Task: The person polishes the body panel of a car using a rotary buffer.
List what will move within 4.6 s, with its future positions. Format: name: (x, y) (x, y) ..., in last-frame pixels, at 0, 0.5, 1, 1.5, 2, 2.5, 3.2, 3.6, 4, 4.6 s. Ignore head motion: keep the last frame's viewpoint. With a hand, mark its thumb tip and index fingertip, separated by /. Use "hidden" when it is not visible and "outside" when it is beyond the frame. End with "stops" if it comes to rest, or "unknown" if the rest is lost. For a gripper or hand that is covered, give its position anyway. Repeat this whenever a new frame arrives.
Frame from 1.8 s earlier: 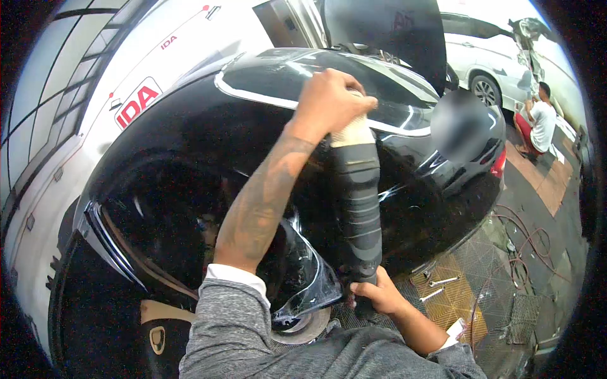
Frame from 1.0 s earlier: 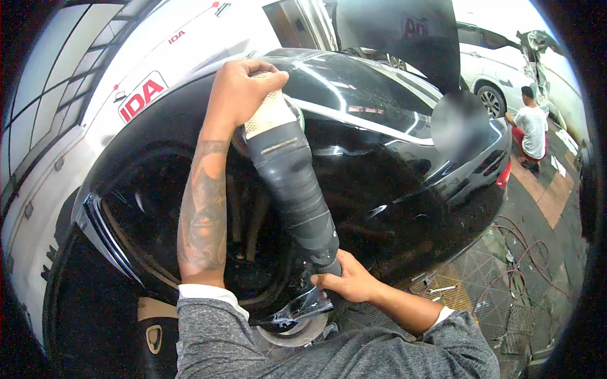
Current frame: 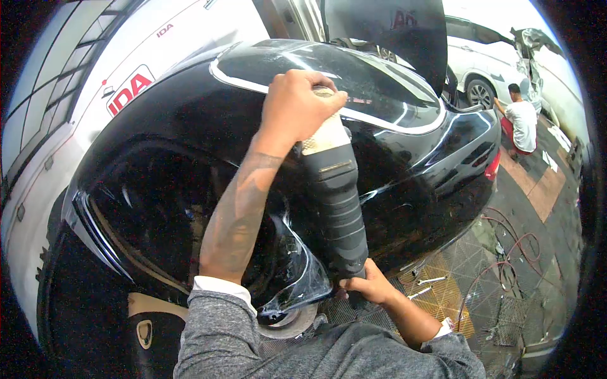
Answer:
black rotary buffer with tan head and green pad: (334, 187) (348, 187) (291, 166) (391, 191) (323, 174) (293, 170) (344, 184) (265, 166) (372, 195) (253, 163)
left hand: (342, 95)/(328, 92) (364, 103)/(348, 93) (290, 75)/(275, 74) (405, 120)/(387, 109) (332, 86)/(316, 80) (297, 79)/(278, 72) (362, 107)/(341, 92) (274, 75)/(262, 73) (395, 126)/(381, 111) (262, 72)/(249, 66)
right hand: (340, 285)/(337, 275) (343, 284)/(337, 273) (313, 275)/(311, 263) (375, 285)/(365, 268) (316, 275)/(316, 266) (306, 278)/(302, 267) (323, 285)/(320, 272) (276, 273)/(275, 263) (347, 293)/(338, 278) (267, 270)/(268, 261)

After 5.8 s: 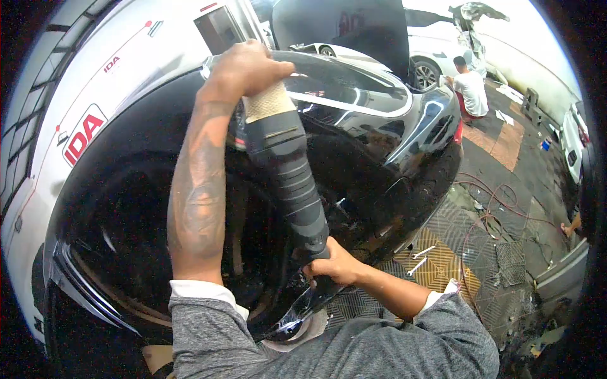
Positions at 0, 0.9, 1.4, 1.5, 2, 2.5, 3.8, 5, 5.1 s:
black rotary buffer with tan head and green pad: (285, 161) (346, 173) (300, 178) (330, 181) (390, 182) (267, 206) (270, 208) (293, 213) (310, 206)
left hand: (282, 67)/(263, 67) (353, 96)/(329, 86) (290, 84)/(270, 85) (323, 91)/(301, 88) (396, 116)/(380, 107) (264, 108)/(247, 109) (279, 122)/(263, 112) (222, 240)/(225, 228) (267, 253)/(270, 238)
right hand: (306, 269)/(302, 262) (348, 272)/(338, 268) (329, 279)/(320, 272) (346, 275)/(332, 266) (383, 271)/(370, 261) (301, 296)/(294, 289) (283, 298)/(276, 279) (298, 300)/(293, 286) (312, 300)/(305, 274)

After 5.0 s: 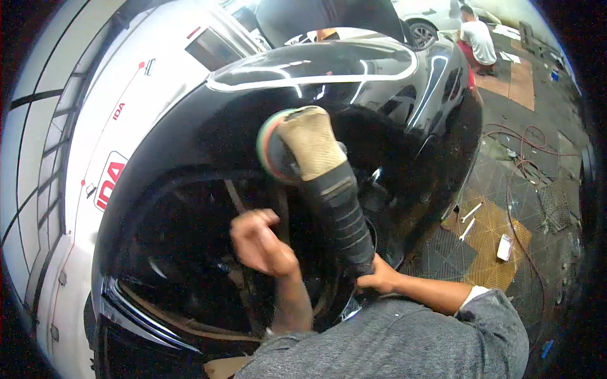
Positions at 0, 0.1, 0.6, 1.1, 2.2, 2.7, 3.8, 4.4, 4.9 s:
black rotary buffer with tan head and green pad: (332, 194) (347, 183) (343, 189) (366, 189) (392, 190) (373, 176) (383, 175) (318, 187) (327, 203)
left hand: (262, 230)/(264, 218) (313, 238)/(314, 223) (353, 226)/(357, 198) (370, 229)/(370, 206) (374, 240)/(379, 218) (359, 221)/(365, 199) (365, 221)/(379, 194) (323, 225)/(336, 188) (331, 233)/(345, 205)
right hand: (354, 283)/(347, 270) (369, 278)/(357, 255) (366, 280)/(365, 257) (377, 269)/(383, 254) (401, 282)/(407, 263) (387, 265)/(393, 244) (383, 263)/(391, 248) (343, 267)/(351, 252) (340, 290)/(335, 278)

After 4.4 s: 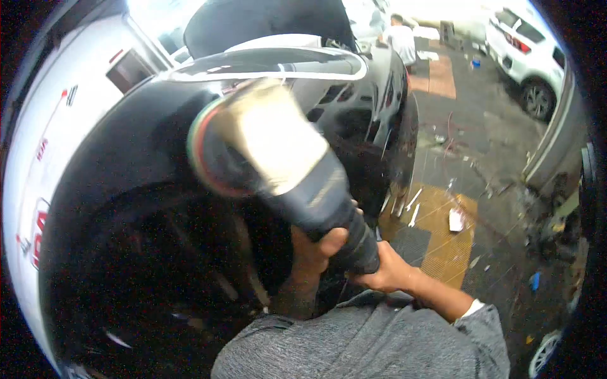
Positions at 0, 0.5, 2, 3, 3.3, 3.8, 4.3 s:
black rotary buffer with tan head and green pad: (307, 194) (322, 211) (298, 217) (338, 229) (287, 234) (347, 221) (285, 233)
left hand: (343, 233)/(335, 190) (353, 239)/(344, 208) (347, 248)/(328, 238) (374, 248)/(349, 245) (340, 267)/(321, 251) (375, 242)/(360, 240) (331, 266)/(317, 246)
right hand: (353, 276)/(353, 259) (358, 301)/(344, 291) (310, 358)/(296, 345) (306, 351)/(299, 342) (296, 366)/(280, 356) (308, 344)/(300, 334) (294, 361)/(282, 347)

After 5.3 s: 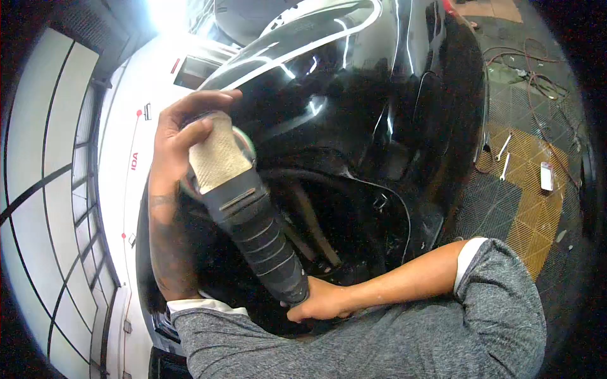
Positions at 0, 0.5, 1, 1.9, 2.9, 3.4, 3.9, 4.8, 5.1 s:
black rotary buffer with tan head and green pad: (242, 208) (313, 197) (272, 204) (330, 181) (270, 180) (266, 182) (237, 194) (242, 181) (340, 131)
left hand: (211, 119)/(228, 98) (327, 100)/(341, 104) (265, 102)/(284, 101) (347, 83)/(358, 92) (239, 85)/(258, 76) (230, 79)/(251, 83) (168, 114)/(192, 107) (163, 119)/(183, 110) (272, 47)/(291, 49)
right hand: (286, 314)/(284, 299) (304, 311)/(302, 295) (295, 310)/(296, 298) (315, 299)/(316, 296) (302, 293)/(306, 283) (304, 290)/(308, 283) (314, 269)/(315, 269) (342, 270)/(325, 247) (404, 236)/(402, 226)

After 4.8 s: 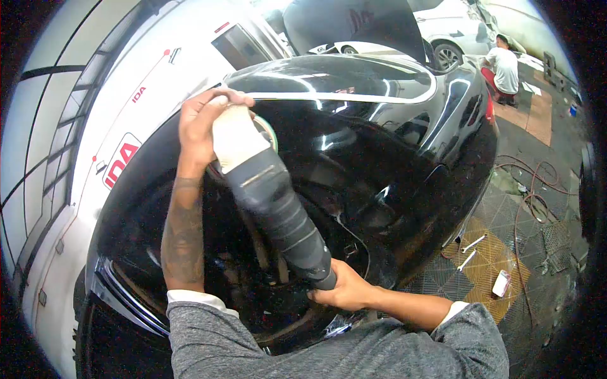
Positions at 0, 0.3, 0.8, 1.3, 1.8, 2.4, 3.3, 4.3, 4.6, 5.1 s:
black rotary buffer with tan head and green pad: (266, 192) (361, 190) (327, 196) (341, 209) (311, 204) (380, 210) (379, 214) (385, 202) (313, 206) (371, 199)
left hand: (222, 98)/(243, 99) (350, 96)/(360, 103) (308, 108)/(320, 108) (319, 125)/(334, 125) (282, 116)/(295, 116) (379, 131)/(384, 133) (375, 138)/(380, 136) (388, 131)/(390, 127) (279, 122)/(294, 118) (354, 115)/(363, 114)
right hand: (309, 296)/(301, 272) (366, 288)/(367, 279) (346, 291)/(343, 271) (361, 303)/(355, 287) (337, 298)/(330, 280) (374, 297)/(374, 277) (374, 301)/(372, 276) (376, 295)/(376, 272) (338, 298)/(334, 280) (382, 292)/(376, 272)

